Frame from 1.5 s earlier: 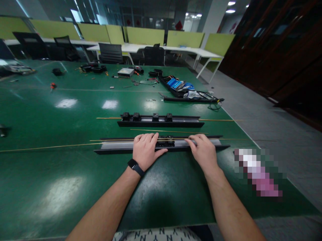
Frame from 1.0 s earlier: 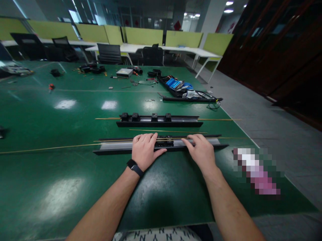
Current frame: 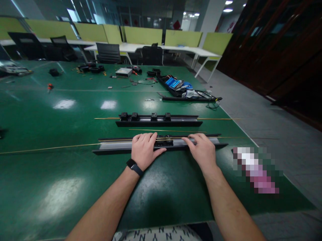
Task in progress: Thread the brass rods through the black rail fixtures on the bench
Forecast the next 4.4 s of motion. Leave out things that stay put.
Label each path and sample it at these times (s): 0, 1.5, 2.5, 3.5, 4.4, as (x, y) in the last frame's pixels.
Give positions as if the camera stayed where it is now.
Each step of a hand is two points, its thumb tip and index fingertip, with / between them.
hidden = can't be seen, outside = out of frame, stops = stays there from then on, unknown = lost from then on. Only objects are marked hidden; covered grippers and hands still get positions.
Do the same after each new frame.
thin brass rod: (178, 138) (189, 138) (196, 137) stops
right hand: (184, 137)/(188, 136) (186, 137)/(192, 136) (186, 139)/(195, 134) (185, 137)/(192, 136) (186, 137)/(193, 137)

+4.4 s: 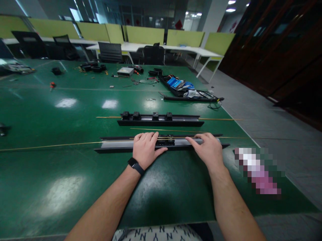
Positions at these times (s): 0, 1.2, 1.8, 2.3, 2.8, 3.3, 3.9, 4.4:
thin brass rod: (200, 137) (202, 137) (204, 137) (212, 137) (239, 137) (217, 121) (177, 128) (172, 128)
right hand: (187, 137)/(195, 137) (187, 137)/(195, 138) (187, 137)/(197, 139) (189, 136)/(201, 139) (212, 135)/(223, 140) (197, 120)/(208, 125) (153, 130)/(164, 128) (169, 126)/(170, 130)

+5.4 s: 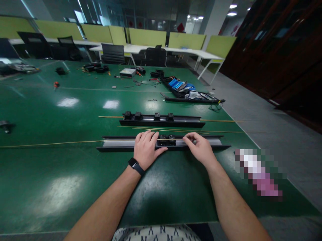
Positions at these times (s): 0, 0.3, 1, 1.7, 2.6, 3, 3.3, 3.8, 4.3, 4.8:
right hand: (183, 138)/(184, 139) (182, 140)/(181, 141) (192, 138)/(191, 141) (190, 140)/(190, 141) (185, 140)/(190, 138) (175, 142)/(180, 134) (185, 138)/(186, 135) (180, 139)/(178, 137) (179, 138)/(178, 141) (179, 138)/(178, 141)

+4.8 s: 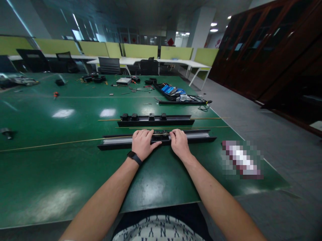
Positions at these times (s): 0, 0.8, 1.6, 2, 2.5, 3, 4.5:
thin brass rod: (89, 140) (89, 139) (91, 139) (94, 137) (92, 138) (94, 137) (101, 137)
right hand: (171, 133)/(171, 136) (170, 133)/(170, 136) (170, 133)/(170, 136) (171, 134)/(171, 136) (170, 134)/(170, 135) (172, 133)/(171, 136) (179, 132)/(179, 132)

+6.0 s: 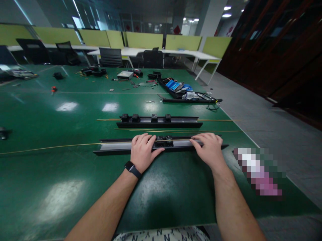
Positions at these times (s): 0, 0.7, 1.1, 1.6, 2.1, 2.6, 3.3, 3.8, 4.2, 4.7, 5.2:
thin brass rod: (104, 143) (108, 143) (111, 143) (117, 143) (122, 142) (125, 142) (124, 143) (124, 143) (125, 143) (127, 143) (128, 143)
right hand: (191, 139)/(192, 139) (190, 139)/(191, 140) (183, 141)/(183, 140) (187, 141)/(189, 138) (191, 139)/(191, 141) (188, 139)/(188, 140) stops

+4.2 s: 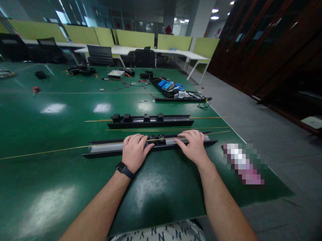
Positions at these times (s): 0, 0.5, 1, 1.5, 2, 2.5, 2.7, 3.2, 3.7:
thin brass rod: (116, 143) (118, 144) (119, 144) (119, 144) (124, 144) (128, 142) (131, 142) (134, 142) (139, 141)

